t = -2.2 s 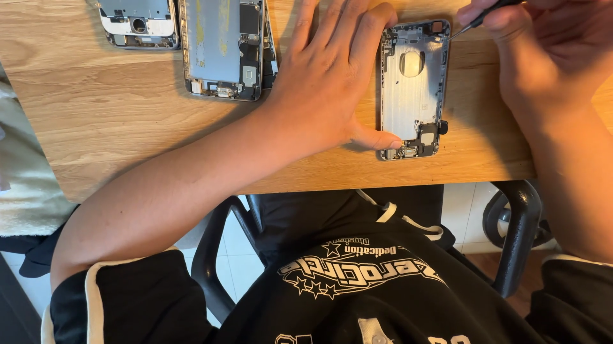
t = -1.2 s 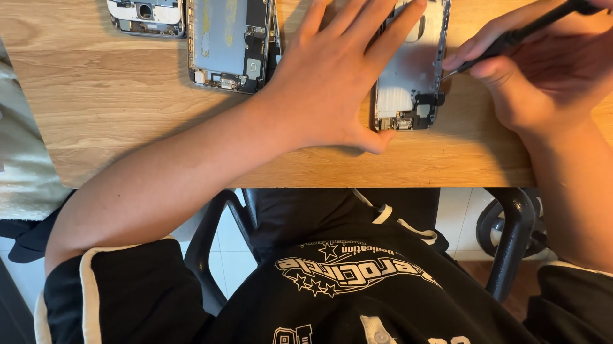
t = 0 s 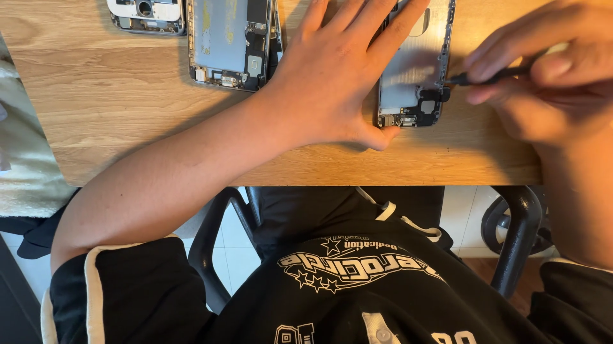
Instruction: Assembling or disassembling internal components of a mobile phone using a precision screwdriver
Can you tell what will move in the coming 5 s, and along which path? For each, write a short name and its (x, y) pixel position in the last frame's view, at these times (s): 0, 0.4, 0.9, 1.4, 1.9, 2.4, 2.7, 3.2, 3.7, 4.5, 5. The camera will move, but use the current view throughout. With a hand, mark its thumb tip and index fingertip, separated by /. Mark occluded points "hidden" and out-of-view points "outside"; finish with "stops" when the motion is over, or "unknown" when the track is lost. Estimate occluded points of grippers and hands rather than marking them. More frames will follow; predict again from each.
black precision screwdriver: (503, 73) (506, 71) (498, 64) (497, 65) (484, 63) (504, 33) (503, 39) (476, 68) (472, 80) stops
left hand: (398, 136)/outside (396, 134)/outside (398, 132)/outside (397, 132)/outside (395, 134)/(420, 0) (429, 86)/(418, 60) (422, 66)/(412, 53) (406, 46)/(398, 52) (403, 57)/(406, 41) (407, 59)/(403, 47) (414, 60)/(406, 46)
right hand: (484, 92)/(535, 71) (490, 76)/(539, 69) (481, 78)/(547, 53) (466, 93)/(546, 53) (465, 80)/(525, 36) (482, 52)/(475, 38) (471, 56)/(480, 53) (441, 84)/(521, 35) (453, 101)/(512, 70) (479, 76)/(516, 72) (459, 85)/(515, 73)

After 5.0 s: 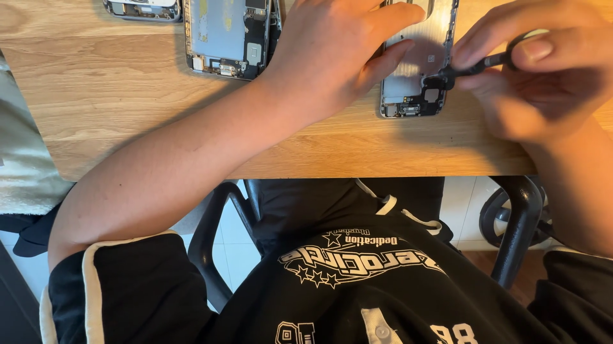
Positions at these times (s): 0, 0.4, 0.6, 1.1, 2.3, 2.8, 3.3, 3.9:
black precision screwdriver: (482, 63) (483, 61) (485, 60) (483, 52) (485, 50) (477, 72) (476, 78) (486, 78)
left hand: (419, 47)/(411, 31) (414, 45)/(411, 33) (406, 43)/(415, 24) (414, 41)/(415, 23) (420, 48)/(411, 38) (418, 59)/(411, 64) (424, 59)/(410, 65) (410, 56)/(421, 53)
right hand: (465, 71)/(525, 56) (478, 68)/(528, 53) (463, 69)/(533, 47) (463, 77)/(531, 24) (458, 70)/(526, 16) (454, 91)/(520, 56) (446, 95)/(515, 73) (460, 95)/(540, 73)

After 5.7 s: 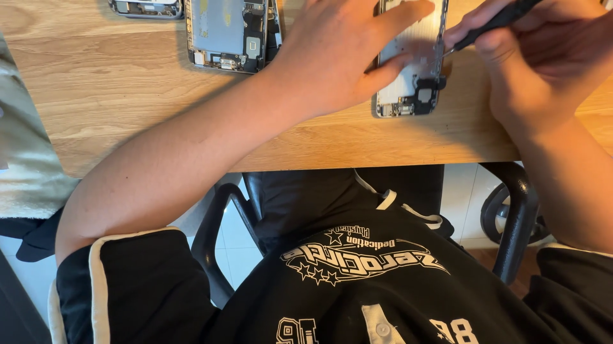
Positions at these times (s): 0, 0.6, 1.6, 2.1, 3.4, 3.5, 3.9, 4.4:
open silver phone housing: (412, 49) (410, 68) stops
black precision screwdriver: (498, 21) (487, 30) (500, 89) (489, 104) (496, 96) (497, 93) (500, 85) (514, 79)
left hand: (412, 63)/(425, 9) (421, 68)/(416, 62) (388, 149)/(441, 28) (391, 151)/(440, 28) (398, 153)/(439, 27) (398, 153)/(440, 27) (395, 153)/(439, 26) (410, 129)/(429, 66)
right hand: (483, 30)/(494, 17) (495, 32)/(489, 26) (470, 91)/(550, 62) (458, 116)/(536, 106) (468, 102)/(547, 86) (487, 97)/(543, 87) (476, 90)/(538, 60) (497, 76)/(496, 76)

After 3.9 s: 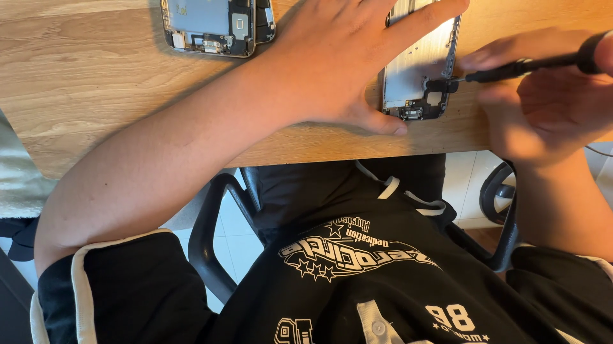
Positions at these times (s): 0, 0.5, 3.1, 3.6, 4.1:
black precision screwdriver: (529, 66) (543, 58) (483, 112) (478, 115) (516, 93)
left hand: (401, 143)/outside (419, 118)/(444, 44) (419, 51)/(439, 8) unknown
right hand: (497, 72)/(584, 36) (525, 55)/(520, 55) (474, 105)/(540, 112) (453, 113)/(536, 125) (481, 87)/(514, 81)

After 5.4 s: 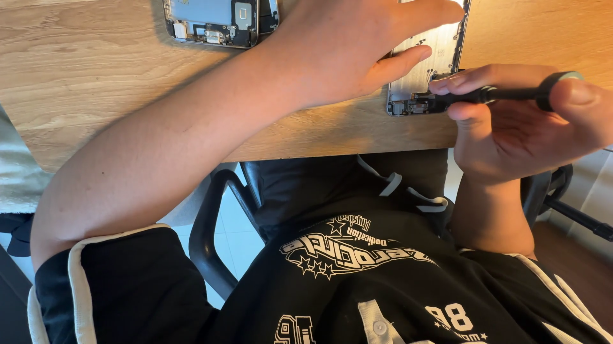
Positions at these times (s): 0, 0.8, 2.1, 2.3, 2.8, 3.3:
black precision screwdriver: (495, 95) (486, 104) (482, 114) (482, 114) (485, 108) (516, 82)
right hand: (464, 96)/(571, 85) (461, 99)/(551, 103) (474, 111)/(528, 126) (454, 119)/(534, 122) (472, 108)/(539, 115) (472, 78)/(604, 69)

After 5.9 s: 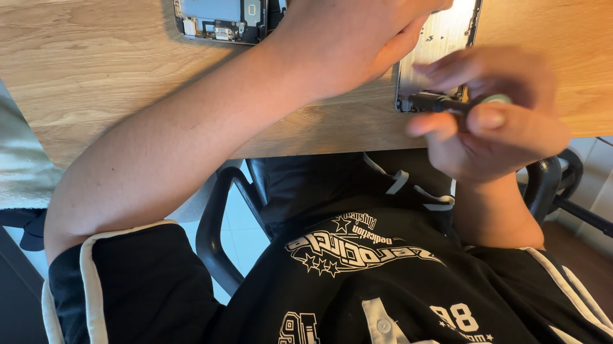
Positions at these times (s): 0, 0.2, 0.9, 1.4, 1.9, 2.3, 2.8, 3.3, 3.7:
black precision screwdriver: (450, 105) (447, 105) (450, 111) (451, 116) (459, 108) (492, 66) (564, 48) (527, 107) (527, 104)
left hand: (419, 10)/(413, 18) (393, 16)/(400, 33) (414, 8)/(405, 25) (416, 8)/(410, 22) (417, 5)/(413, 18) (416, 7)/(431, 10) (445, 70)/(439, 61) (434, 38)/(453, 8) (425, 33)/(441, 18)
right hand: (419, 121)/(489, 109) (431, 101)/(469, 116) (431, 120)/(495, 121) (450, 114)/(476, 132) (442, 111)/(497, 120) (451, 71)/(572, 40) (549, 47)/outside (503, 96)/outside (503, 100)/outside

